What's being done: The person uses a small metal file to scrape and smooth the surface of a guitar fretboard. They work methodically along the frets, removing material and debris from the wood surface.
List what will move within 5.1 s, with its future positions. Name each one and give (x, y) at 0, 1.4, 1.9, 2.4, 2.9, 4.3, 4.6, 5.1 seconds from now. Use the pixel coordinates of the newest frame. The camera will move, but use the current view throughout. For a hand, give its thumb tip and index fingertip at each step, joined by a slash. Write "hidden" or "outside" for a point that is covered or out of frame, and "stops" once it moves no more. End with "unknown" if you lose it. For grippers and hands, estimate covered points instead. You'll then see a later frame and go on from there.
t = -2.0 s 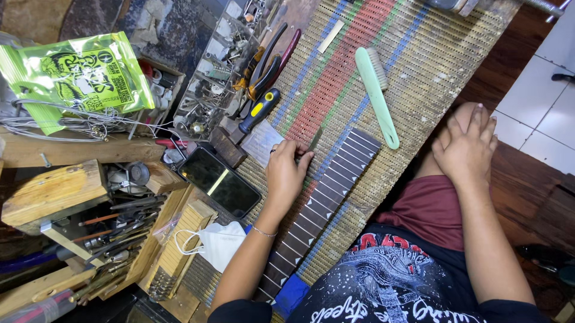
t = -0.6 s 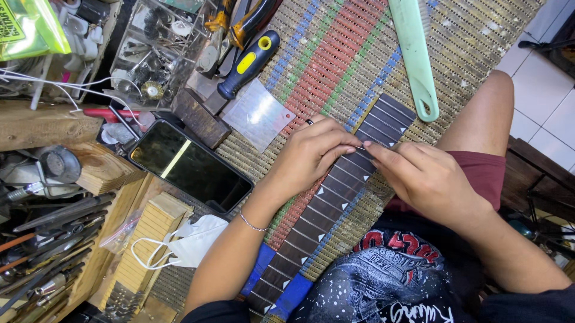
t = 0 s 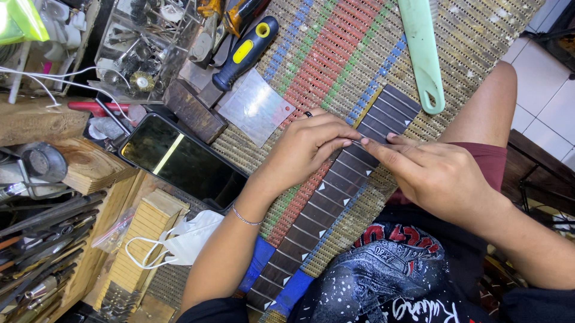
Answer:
left hand: (353, 144)/(361, 136) (344, 152)/(354, 138) (344, 152)/(354, 140) (347, 157)/(352, 141) stops
right hand: (392, 157)/(368, 144) (394, 165)/(367, 147) (394, 165)/(368, 145) (394, 159)/(366, 142) (406, 168)/(367, 144) (426, 199)/(403, 169) (404, 168)/(378, 149) (386, 169)/(367, 147)

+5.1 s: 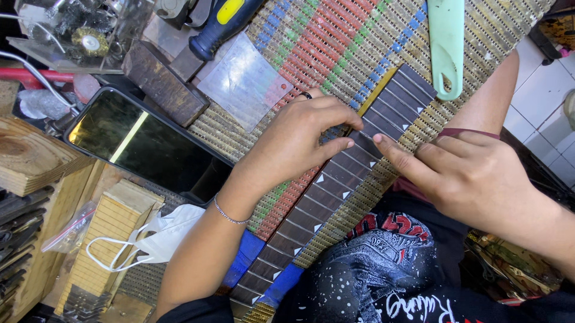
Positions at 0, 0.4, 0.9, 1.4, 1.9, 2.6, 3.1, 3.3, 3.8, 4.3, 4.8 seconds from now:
small flat metal blade file: (369, 143) (372, 144) (375, 147) (374, 147) (377, 149) (380, 149) (385, 149) (387, 149) (393, 149) (383, 140) (381, 140)
left hand: (355, 147)/(360, 130) (354, 147)/(360, 131) (353, 144)/(360, 129) (352, 145)/(359, 129) (353, 146)/(361, 128) (353, 145)/(360, 128) (355, 147)/(361, 130) (354, 147)/(361, 130) (357, 148)/(367, 127) (365, 129)/(363, 125) (363, 128)/(360, 126)
right hand: (399, 164)/(380, 138) (423, 159)/(386, 141) (434, 169)/(390, 145) (438, 168)/(391, 145) (443, 172)/(396, 145) (455, 174)/(399, 148) (464, 180)/(421, 156) (484, 180)/(420, 160) (413, 163)/(405, 142) (391, 149)/(394, 142) (388, 152)/(397, 151)

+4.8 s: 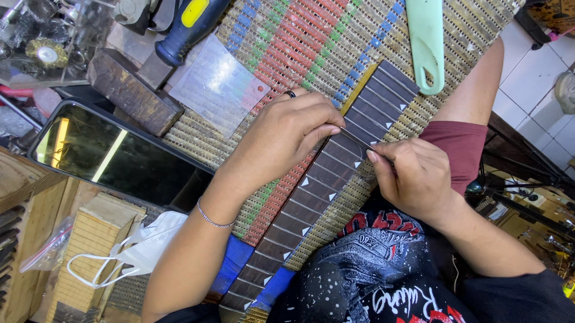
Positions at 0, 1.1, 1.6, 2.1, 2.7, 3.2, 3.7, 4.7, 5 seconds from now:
small flat metal blade file: (362, 142) (357, 140) (356, 139) (354, 135) (353, 136) (351, 136) (351, 134) (359, 142) (359, 148)
left hand: (341, 131)/(339, 129) (332, 123)/(336, 124) (328, 124)/(333, 123) (326, 121)/(331, 123) (331, 121)/(325, 126) (323, 121)/(330, 119) (326, 118)/(331, 117) (336, 129)/(341, 125) (330, 130)/(337, 128)
right hand: (372, 153)/(380, 151) (371, 153)/(374, 147) (370, 150)/(376, 148) (370, 150)/(374, 149) (370, 149)/(374, 148) (367, 148)/(372, 145) (365, 148)/(371, 148) (383, 151)/(369, 134) (390, 155)/(370, 141)

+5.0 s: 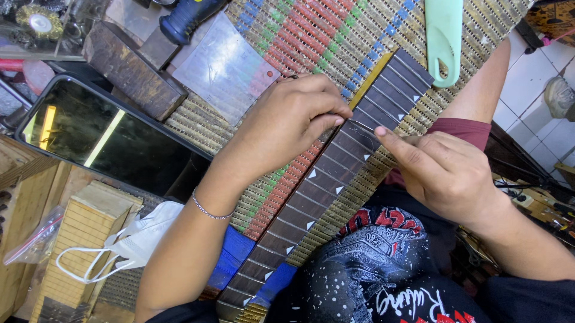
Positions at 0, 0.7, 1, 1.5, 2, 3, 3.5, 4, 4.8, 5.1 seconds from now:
small flat metal blade file: (370, 138) (365, 140) (364, 139) (365, 139) (366, 139) (379, 140) (386, 141) (383, 143) (382, 145) (376, 153)
left hand: (342, 119)/(349, 116) (345, 141)/(347, 122) (346, 141)/(349, 122) (345, 140)/(350, 123) (346, 135)/(351, 123) (347, 137)/(354, 121) (372, 133)/(377, 127) (369, 132)/(374, 127) (356, 133)/(371, 128) (353, 139)/(367, 138)
right hand: (402, 146)/(382, 131) (394, 156)/(373, 137) (393, 158)/(374, 136) (391, 160)/(376, 135) (415, 168)/(377, 138) (455, 191)/(419, 161) (393, 147)/(396, 141) (390, 151)/(396, 149) (388, 148)/(393, 149) (380, 157)/(384, 157)

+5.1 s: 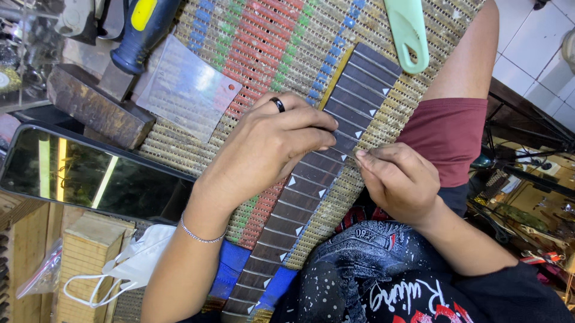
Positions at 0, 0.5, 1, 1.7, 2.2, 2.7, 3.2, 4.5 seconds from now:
small flat metal blade file: (349, 155) (354, 152) (353, 145) (349, 143) (349, 139) (347, 140) (347, 144) (346, 153)
left hand: (319, 145)/(333, 142) (328, 148)/(334, 141) (335, 142)/(340, 137) (336, 141)/(335, 140) (332, 138)/(336, 132) (332, 139)/(334, 132) (332, 142)/(330, 137) (341, 142)/(342, 109)
right hand: (358, 157)/(360, 157) (355, 167)/(360, 144) (362, 155)/(362, 173) (360, 154)/(358, 169) (360, 147)/(359, 166) (358, 147)/(358, 169) (360, 149)/(359, 170) (362, 160)/(360, 182)

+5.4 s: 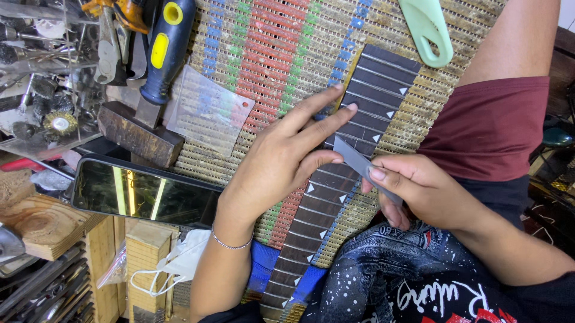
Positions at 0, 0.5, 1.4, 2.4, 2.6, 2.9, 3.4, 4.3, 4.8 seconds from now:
small flat metal blade file: (361, 164) (360, 164) (366, 169) (377, 175) (378, 175) (383, 176) (390, 179) (384, 173) (387, 175)
left hand: (342, 156)/(355, 108) (343, 154)/(351, 117) (352, 158)/(351, 119) (367, 165)/(343, 125) (371, 166)/(343, 126) (374, 168)/(344, 126) (373, 172)/(357, 120) (379, 164)/(361, 121) (384, 167)/(359, 123)
right hand: (371, 171)/(365, 192) (372, 174)/(363, 195) (378, 177)/(368, 200) (390, 182)/(378, 205) (391, 182)/(380, 205) (397, 184)/(384, 204) (403, 188)/(391, 209) (400, 182)/(389, 202) (404, 184)/(390, 203)

